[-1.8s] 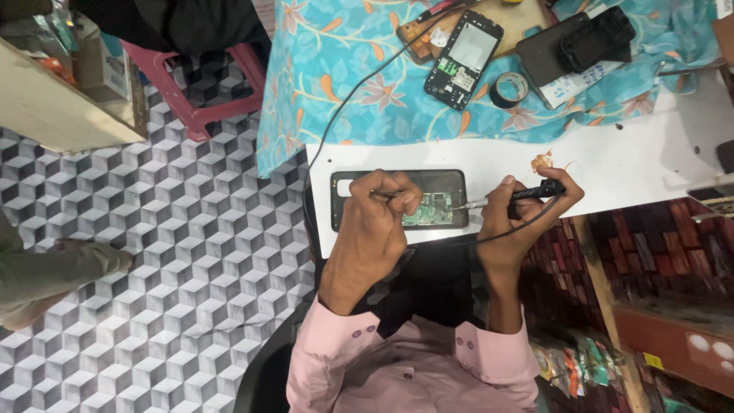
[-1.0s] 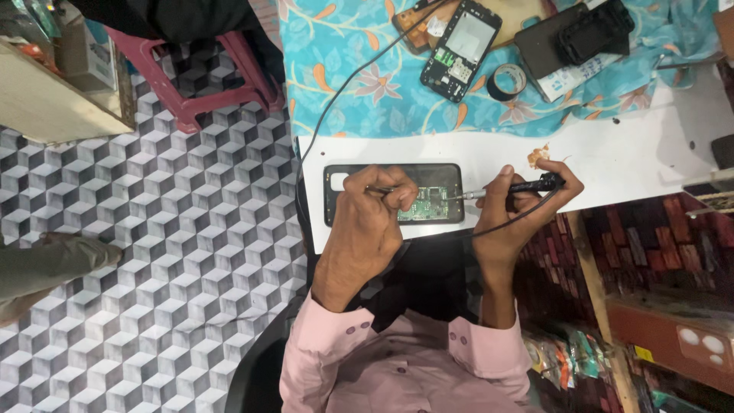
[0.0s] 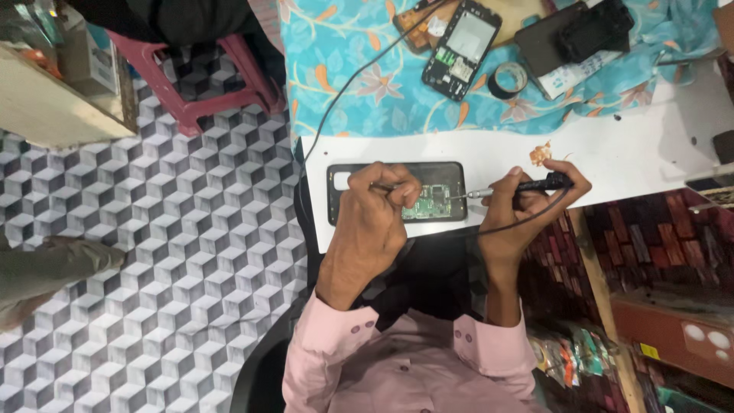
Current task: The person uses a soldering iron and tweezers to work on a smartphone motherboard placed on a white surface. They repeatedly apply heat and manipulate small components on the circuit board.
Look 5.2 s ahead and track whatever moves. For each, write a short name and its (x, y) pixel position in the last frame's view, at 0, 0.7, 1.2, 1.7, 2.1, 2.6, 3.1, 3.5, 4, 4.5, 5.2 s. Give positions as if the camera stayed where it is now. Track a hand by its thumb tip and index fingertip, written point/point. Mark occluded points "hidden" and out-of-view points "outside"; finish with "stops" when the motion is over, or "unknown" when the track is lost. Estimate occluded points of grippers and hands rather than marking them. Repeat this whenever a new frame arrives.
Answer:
black corded soldering iron: (520, 187) (520, 182) (519, 178) (519, 180) (518, 182) (513, 176) (516, 177) (512, 177) (513, 172) (519, 176) (521, 180)
left hand: (402, 181)/(387, 174) (402, 186)/(391, 181) (402, 185)/(392, 177) (403, 183)/(388, 178) (401, 188)/(389, 185) (408, 187)/(396, 195) (411, 184)/(393, 178) stops
right hand: (515, 168)/(548, 163) (510, 162)/(546, 158) (505, 160)/(545, 154) (506, 160)/(545, 156) (505, 161)/(543, 157) (501, 161)/(535, 154) (505, 156)/(538, 155) (495, 159)/(536, 154) (503, 163)/(534, 145) (505, 162)/(542, 153) (511, 164)/(542, 158)

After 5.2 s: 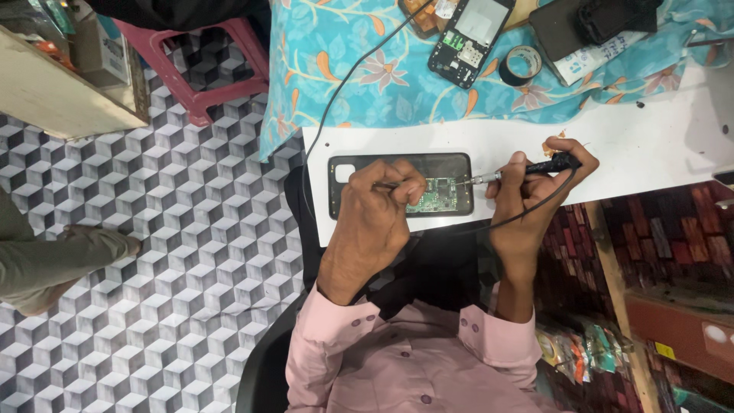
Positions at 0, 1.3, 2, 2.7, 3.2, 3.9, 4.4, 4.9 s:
right hand: (516, 153)/(548, 147) (489, 163)/(535, 147) (495, 168)/(539, 154) (518, 151)/(558, 131) (526, 151)/(563, 141) (532, 158)/(563, 152) (528, 161)/(562, 155) (525, 163)/(559, 155)

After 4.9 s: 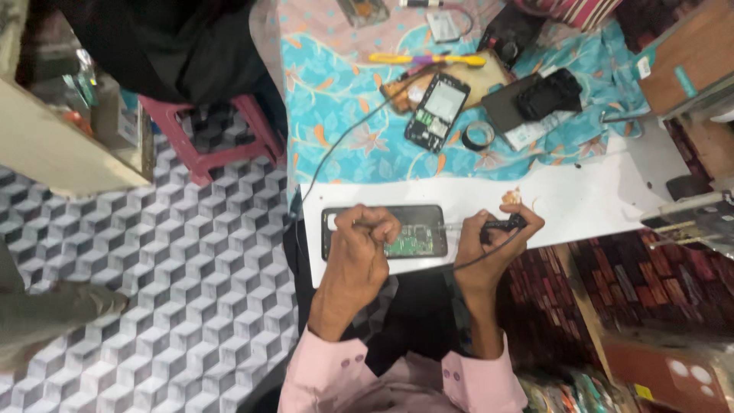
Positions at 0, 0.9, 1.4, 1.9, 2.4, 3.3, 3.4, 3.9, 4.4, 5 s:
black corded soldering iron: (484, 225) (484, 226) (478, 226) (479, 232) (479, 231) (471, 230) (470, 231) (454, 216) (444, 221) (421, 210)
right hand: (480, 213)/(504, 206) (477, 218)/(502, 216) (467, 214)/(495, 210) (475, 218)/(499, 217) (480, 219)/(504, 214) (463, 214)/(489, 212) (464, 212)/(490, 209) (451, 194)/(467, 172) (428, 202)/(449, 192) (420, 193)/(416, 181)

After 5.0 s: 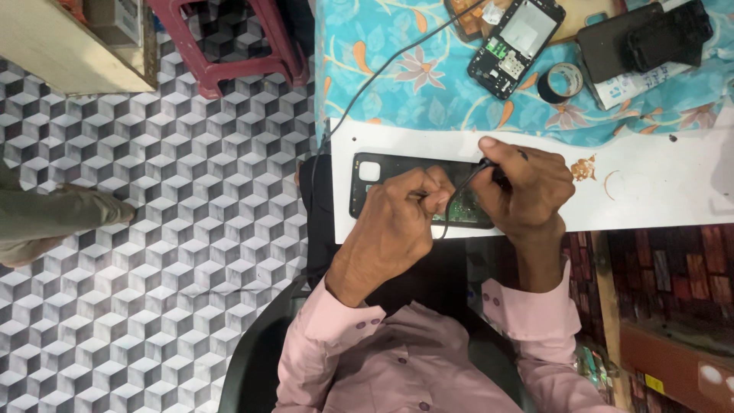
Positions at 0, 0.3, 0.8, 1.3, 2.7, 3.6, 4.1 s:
black corded soldering iron: (486, 173) (490, 155) (493, 144) (503, 141) (522, 129) stops
left hand: (444, 184)/(427, 184) (447, 183)/(425, 172) (442, 188)/(422, 187) (440, 188)/(419, 186) (427, 182)/(417, 176) stops
right hand: (486, 151)/(491, 136) (493, 141)/(500, 125) (492, 132)/(499, 110) (503, 127)/(510, 107) (513, 111)/(530, 79) stops

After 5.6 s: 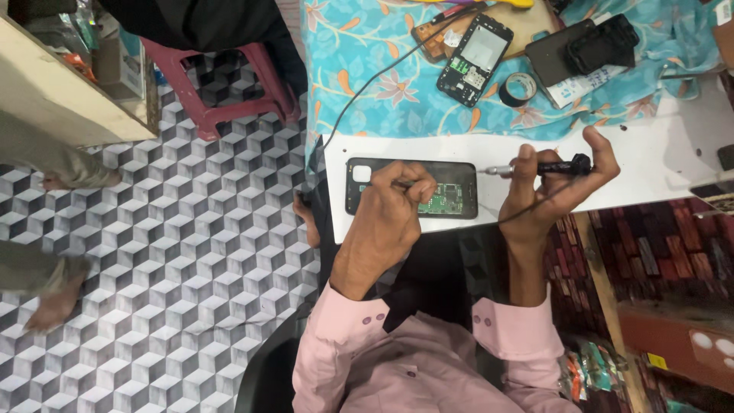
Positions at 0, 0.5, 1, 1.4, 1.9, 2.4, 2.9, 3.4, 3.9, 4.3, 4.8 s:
black corded soldering iron: (539, 169) (551, 182) (525, 192) (528, 191) (526, 186) (523, 183) (542, 186) (529, 174) (517, 186) stops
thin dark tweezers: (406, 186) (409, 180) (405, 186) (402, 181) (398, 176) (399, 179) (405, 182) (398, 170) stops
left hand: (426, 180)/(415, 186) (415, 182)/(406, 168) (419, 183)/(406, 174) (410, 188)/(404, 174) (413, 178)/(401, 169) (408, 183)/(401, 170) (415, 187)/(412, 172) (411, 174)/(404, 162) stops
right hand: (527, 146)/(582, 134) (556, 166)/(575, 168) (520, 180)/(547, 178) (525, 179)/(546, 180) (520, 173)/(553, 165) (515, 171)/(549, 161) (525, 170)/(569, 158) (514, 160)/(551, 158) (505, 173)/(541, 170) (508, 171)/(516, 192) (501, 177)/(502, 210)

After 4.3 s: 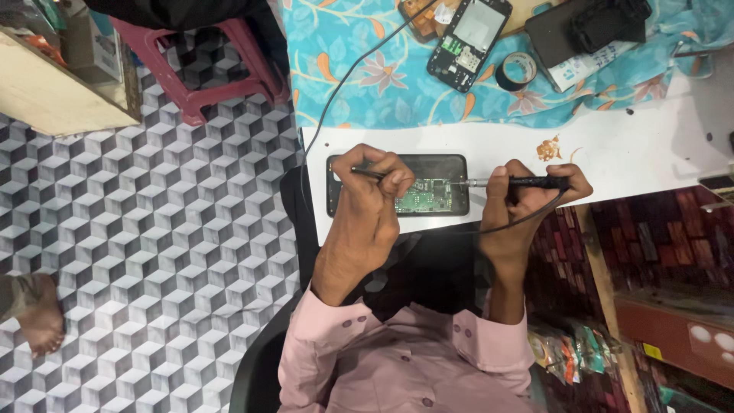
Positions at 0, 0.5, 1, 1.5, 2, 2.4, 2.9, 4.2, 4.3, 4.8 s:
right hand: (498, 166)/(507, 188) (491, 172)/(492, 207) (491, 171)/(493, 208) (490, 168)/(493, 205) (486, 179)/(488, 209) (484, 176)/(484, 206) (487, 174)/(530, 175) (496, 172)/(527, 178) (494, 170)/(523, 176) (496, 170)/(531, 175)

